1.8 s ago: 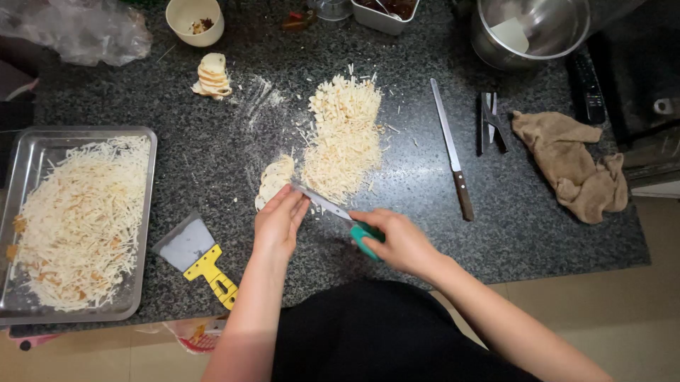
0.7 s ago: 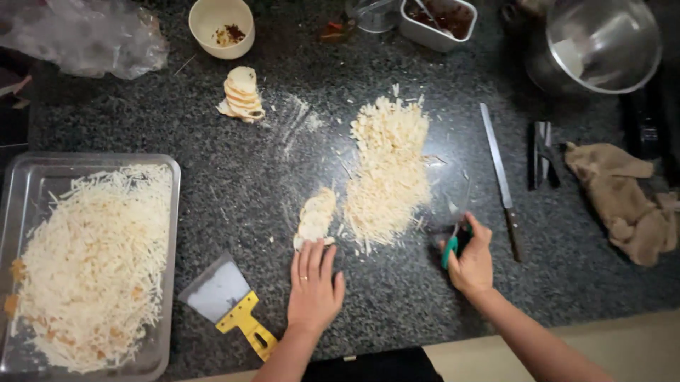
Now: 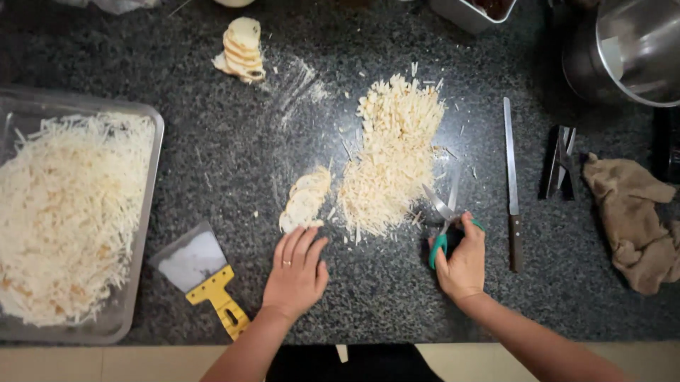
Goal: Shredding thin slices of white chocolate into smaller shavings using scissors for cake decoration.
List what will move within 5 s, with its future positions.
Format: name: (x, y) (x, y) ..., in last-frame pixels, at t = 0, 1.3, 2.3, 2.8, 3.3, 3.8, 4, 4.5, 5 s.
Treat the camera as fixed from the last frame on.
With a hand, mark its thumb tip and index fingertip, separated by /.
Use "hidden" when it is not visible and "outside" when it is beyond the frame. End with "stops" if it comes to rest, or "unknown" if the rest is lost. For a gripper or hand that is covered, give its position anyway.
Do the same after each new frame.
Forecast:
teal-handled scissors: (447, 223) (442, 221) (461, 230) (388, 266) (392, 262) (422, 248) (423, 245) (413, 251) (400, 257)
small white chocolate sliver: (313, 223) (317, 227) (310, 216) (340, 202) (342, 203) hidden hidden hidden hidden
left hand: (321, 262)/(322, 236) (318, 257)/(317, 232) (308, 223)/(306, 221) (337, 206)/(338, 205) (346, 204)/(344, 205) (344, 207)/(336, 206) (319, 192)/(316, 188) (323, 183)/(318, 182) (355, 192)/(347, 186)
right hand: (434, 243)/(466, 215) (432, 243)/(460, 213) (442, 246)/(472, 219) (386, 297)/(390, 259) (399, 292)/(399, 258) (410, 272)/(425, 241) (415, 269)/(427, 243) (410, 274)/(419, 246) (405, 284)/(405, 252)

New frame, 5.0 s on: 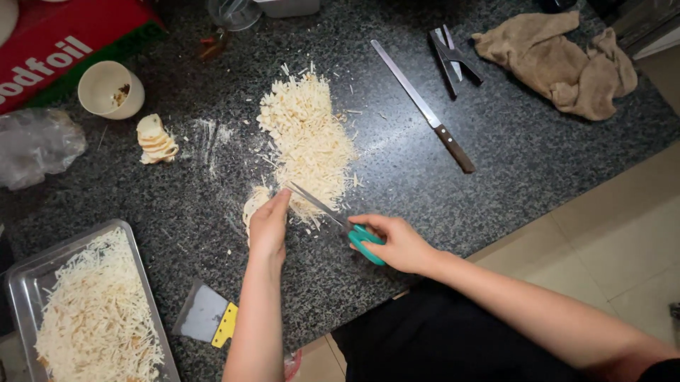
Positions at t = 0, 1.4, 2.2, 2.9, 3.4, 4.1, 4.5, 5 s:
teal-handled scissors: (346, 226) (362, 202) (346, 228) stops
thin white chocolate slice: (253, 212) (258, 221) (285, 207) (301, 209) (304, 210) stops
left hand: (286, 193)/(285, 192) (269, 234)/(246, 224) (278, 215)/(274, 215) (297, 214)/(293, 215) (301, 214)/(296, 216) stops
right hand: (362, 247)/(350, 219) (370, 226)/(366, 199) (354, 252)/(349, 222) stops

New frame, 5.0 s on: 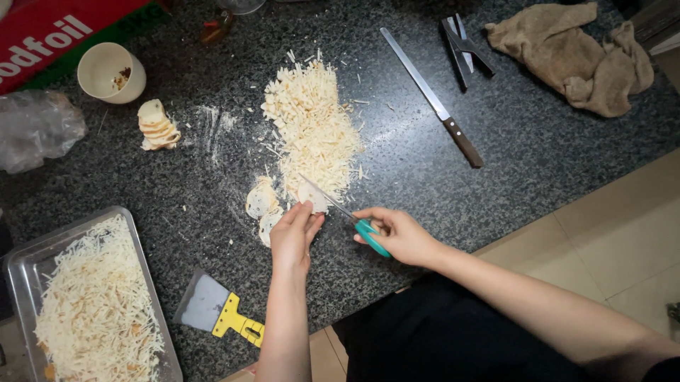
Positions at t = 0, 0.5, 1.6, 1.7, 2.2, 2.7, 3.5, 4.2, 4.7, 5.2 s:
thin white chocolate slice: (311, 197) (310, 198) (309, 202) (308, 202) (307, 202) (305, 204) (305, 204) (298, 201) stops
left hand: (308, 205)/(303, 205) (307, 205)/(302, 207) (306, 206)/(302, 207) (307, 206)/(302, 206) (308, 206)/(304, 206) (307, 207)/(303, 207) (304, 208)/(300, 208) (294, 208)/(290, 207) stops

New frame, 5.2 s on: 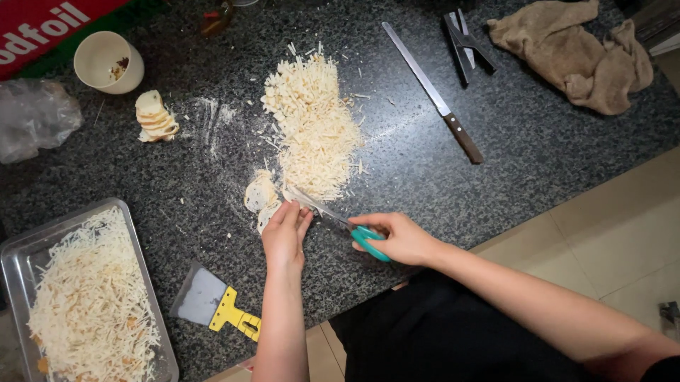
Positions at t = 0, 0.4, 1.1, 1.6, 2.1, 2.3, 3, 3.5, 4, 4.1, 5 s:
left hand: (295, 205)/(290, 202) (296, 204)/(290, 202) (298, 202)/(295, 202) (300, 202)/(297, 202) (301, 202)/(300, 203) stops

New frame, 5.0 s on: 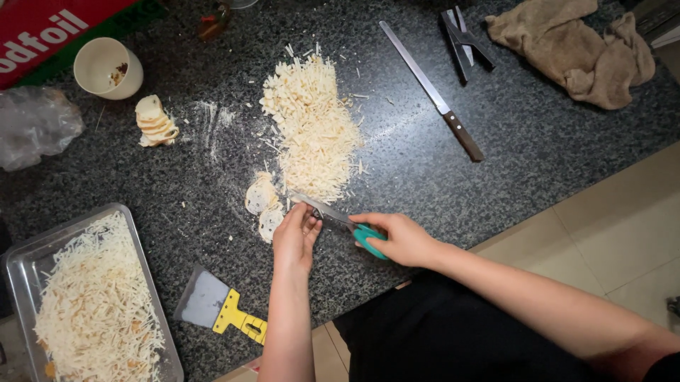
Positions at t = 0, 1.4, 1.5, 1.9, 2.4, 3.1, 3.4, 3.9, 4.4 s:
teal-handled scissors: (350, 226) (349, 228) (349, 228) (351, 227) (352, 226) (350, 229) (352, 230) (354, 212) (372, 193)
left hand: (303, 203)/(306, 205) (296, 202)/(297, 203) (296, 202)/(298, 202) (296, 204)/(299, 204) (298, 205)/(299, 204) (299, 205)/(298, 205) (300, 207)/(294, 205) (292, 206)/(280, 199) (274, 223)/(258, 213)
right hand: (368, 244)/(351, 220) (367, 247)/(349, 224) (368, 245)/(350, 224) (371, 247)/(352, 224) (373, 246)/(355, 224) (372, 248)/(355, 224) (372, 248)/(354, 225) (369, 235)/(356, 207) (371, 211)/(375, 192)

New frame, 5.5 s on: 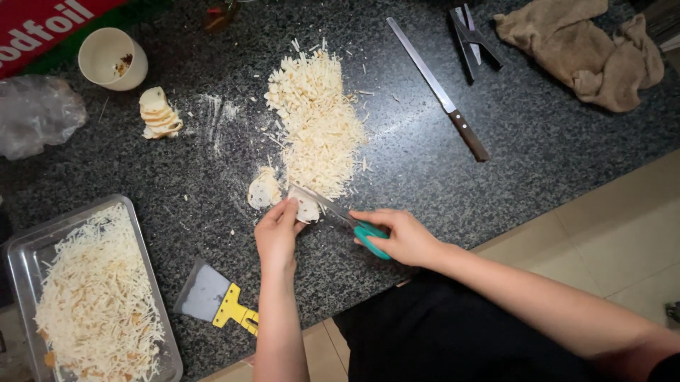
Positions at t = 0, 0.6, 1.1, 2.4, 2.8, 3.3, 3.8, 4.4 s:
left hand: (292, 201)/(289, 199) (294, 202)/(290, 200) (294, 204)/(291, 202) (292, 204)/(285, 198) (301, 214)/(278, 196) (305, 216)/(276, 200) (301, 211)/(275, 202) (301, 208)/(278, 200)

